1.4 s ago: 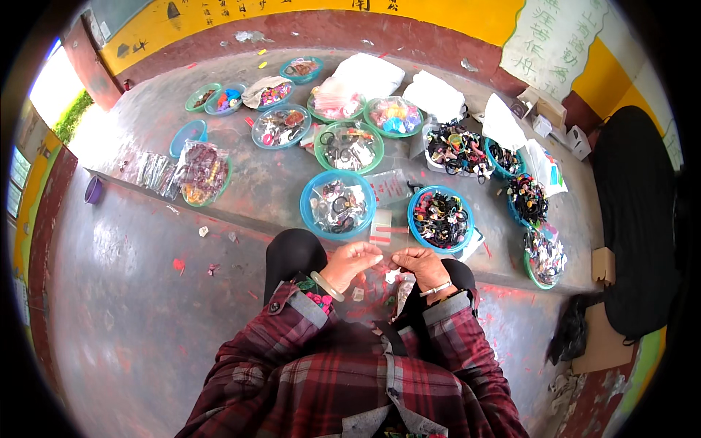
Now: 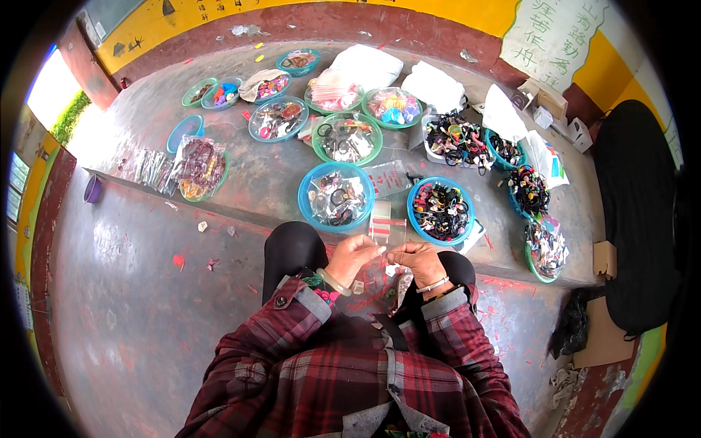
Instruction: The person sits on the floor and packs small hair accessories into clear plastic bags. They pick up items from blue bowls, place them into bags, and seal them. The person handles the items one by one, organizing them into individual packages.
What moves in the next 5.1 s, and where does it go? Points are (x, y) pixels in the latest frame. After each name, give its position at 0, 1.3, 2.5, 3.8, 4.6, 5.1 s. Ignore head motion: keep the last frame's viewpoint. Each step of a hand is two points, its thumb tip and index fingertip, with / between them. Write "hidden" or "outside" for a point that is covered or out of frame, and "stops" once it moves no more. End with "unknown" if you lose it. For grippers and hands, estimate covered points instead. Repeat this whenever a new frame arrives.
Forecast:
small clear plastic bag with red strip: (388, 233) (385, 235) (386, 235) (381, 233) (383, 251) (385, 256)
left hand: (381, 249)/(379, 251) (382, 248)/(384, 246) (380, 247)/(381, 236) (375, 241)/(382, 242) (379, 247)/(383, 248) (381, 254)/(379, 252)
right hand: (391, 257)/(390, 256) (392, 255)/(393, 254) (392, 255)/(399, 258) (390, 255)/(389, 255) (400, 249)/(400, 238) (394, 256)/(393, 251)

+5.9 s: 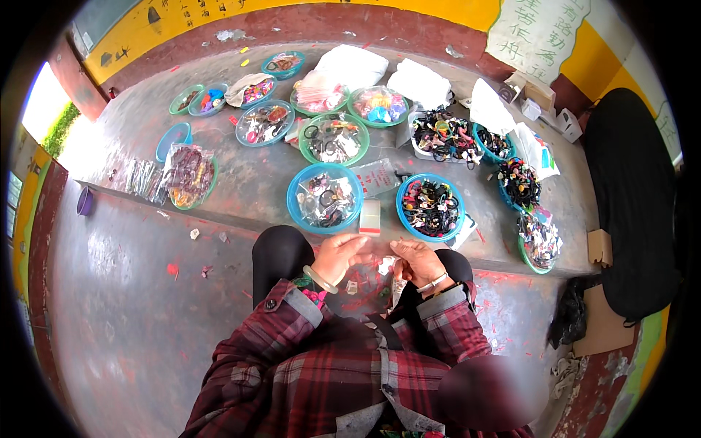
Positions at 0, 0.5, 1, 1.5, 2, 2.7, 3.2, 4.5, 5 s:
small clear plastic bag with red strip: (376, 250) (377, 251) (375, 249) (368, 246) (370, 252) (369, 245) (365, 223) (374, 234) (378, 231)
gray hair tie with pastel beads: hidden hidden hidden hidden hidden hidden hidden (463, 219) (460, 197)
left hand: (361, 241)/(368, 238) (363, 240)/(375, 239) (365, 245)/(372, 239) (351, 234)/(359, 231) (363, 251)/(366, 244) (363, 242)/(364, 238) (352, 225)/(356, 224) (367, 235)/(368, 236) (372, 231)/(372, 233)
right hand: (395, 244)/(382, 249) (394, 243)/(381, 250) (392, 245)/(376, 242) (386, 249)/(378, 241) (376, 271)/(371, 260) (373, 265)/(369, 250) (470, 223)/(467, 217) (464, 211)/(464, 213) (475, 186)/(469, 188)

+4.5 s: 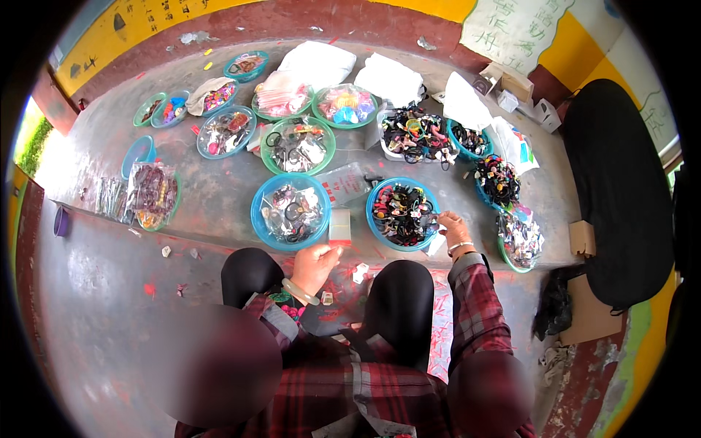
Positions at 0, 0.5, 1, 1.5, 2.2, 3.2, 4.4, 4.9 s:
small clear plastic bag with red strip: (343, 251) (347, 248) (345, 234) (336, 242) (347, 251) (342, 245) stops
gray hair tie with pastel beads: (439, 226) (435, 205) (396, 205) (360, 241) (350, 242) (346, 238) (349, 244) (349, 245)
right hand: (440, 217)/(440, 218) (451, 193)/(445, 195) (408, 185)/(403, 188) (367, 224)/(362, 223) (404, 199)/(409, 191) (353, 255)/(347, 233) (353, 246)/(345, 235) (352, 257)/(343, 229)

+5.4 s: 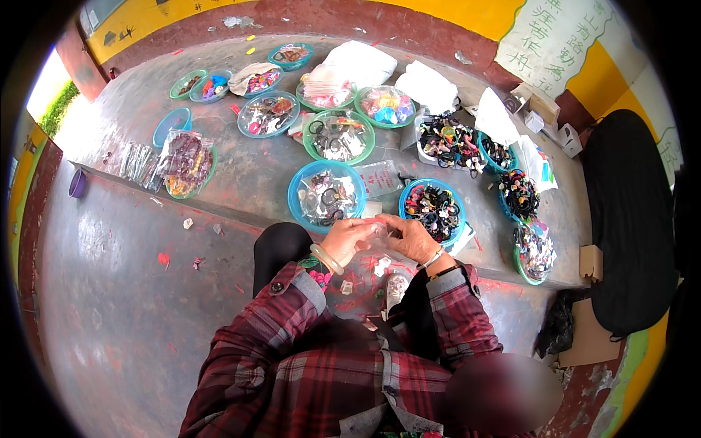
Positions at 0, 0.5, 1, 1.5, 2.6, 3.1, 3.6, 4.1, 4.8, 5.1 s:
small clear plastic bag with red strip: (376, 232) (378, 231) (378, 228) (377, 233) (379, 244) stops
gray hair tie with pastel beads: (388, 232) (392, 233) (393, 225) (400, 219) (388, 240) (385, 240) (382, 241) (381, 246) (384, 245) (384, 236)
left hand: (371, 226)/(377, 225) (372, 224)/(377, 223) (372, 224)/(378, 223) (372, 230)/(374, 233) (374, 239)/(380, 241) (375, 236)/(381, 237) (375, 233)/(382, 236) (378, 233)/(386, 237) (384, 250)/(393, 240) (382, 252)/(389, 240)
right hand: (383, 243)/(379, 217) (390, 235)/(383, 220) (397, 222)/(393, 209) (407, 215)/(402, 212) (385, 245)/(384, 238) (389, 236)/(385, 232) (392, 240)/(386, 234) (388, 241)/(384, 233) (389, 244)/(386, 239) (386, 246)/(380, 238)

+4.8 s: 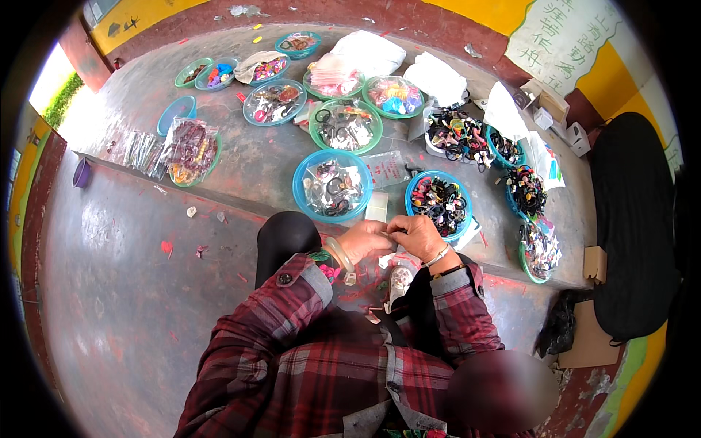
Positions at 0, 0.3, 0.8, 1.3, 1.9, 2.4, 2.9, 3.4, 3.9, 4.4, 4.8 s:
small clear plastic bag with red strip: (388, 238) (386, 234) (388, 219) (388, 222) (386, 221) (386, 222) (390, 226) (389, 227) stops
gray hair tie with pastel beads: (389, 237) (390, 228) (392, 212) (391, 216) (389, 219) (387, 218) (391, 223) (393, 224) (390, 225) stops
left hand: (389, 242)/(399, 232) (387, 244)/(395, 232) (384, 225)/(391, 215) (385, 231)/(391, 219) (386, 227)/(389, 221) (389, 230)/(393, 223) (388, 234)/(392, 227) (380, 218)/(388, 215) stops
right hand: (394, 236)/(391, 230) (391, 237)/(385, 230) (399, 219)/(403, 215) (401, 227)/(400, 222) (400, 234)/(391, 218) (398, 236)/(390, 223) (393, 244)/(391, 234) (396, 237)/(392, 230) (397, 240)/(389, 229) (397, 240)/(392, 222) (396, 226)/(396, 217)

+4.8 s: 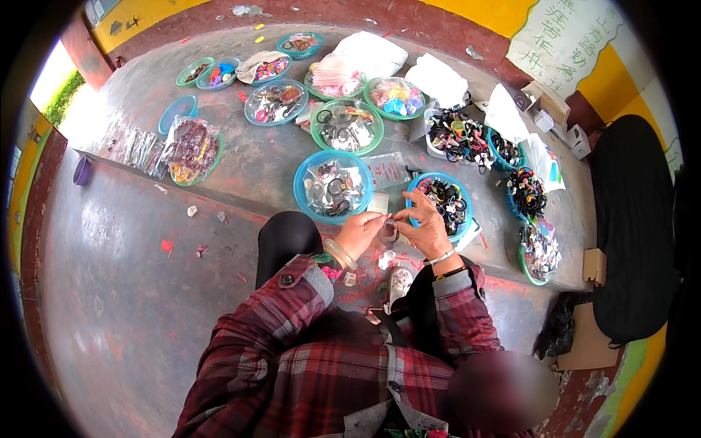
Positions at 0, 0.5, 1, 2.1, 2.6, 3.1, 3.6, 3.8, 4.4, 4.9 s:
small clear plastic bag with red strip: (387, 232) (387, 233) (387, 234) (385, 241) (380, 222) (382, 223) (384, 222) (384, 220) (384, 225) (393, 212)
gray hair tie with pastel beads: (389, 231) (389, 231) (390, 233) (388, 242) (384, 226) (386, 226) (387, 223) (386, 221) (387, 226) (391, 215)
left hand: (383, 218)/(390, 219) (384, 218)/(391, 219) (386, 221)/(392, 221) (384, 221)/(393, 223) (366, 203)/(372, 205) (374, 209)/(382, 211) (371, 207)/(380, 210) (374, 208)/(383, 209) (380, 218)/(390, 217) (392, 227)/(394, 229)
right hand: (397, 227)/(397, 218) (399, 226)/(397, 219) (400, 229)/(397, 219) (393, 235)/(388, 228) (395, 220)/(398, 223) (394, 217)/(395, 222) (399, 213)/(397, 217) (396, 214)/(393, 217) (391, 218)/(388, 220) (408, 206)/(402, 209)

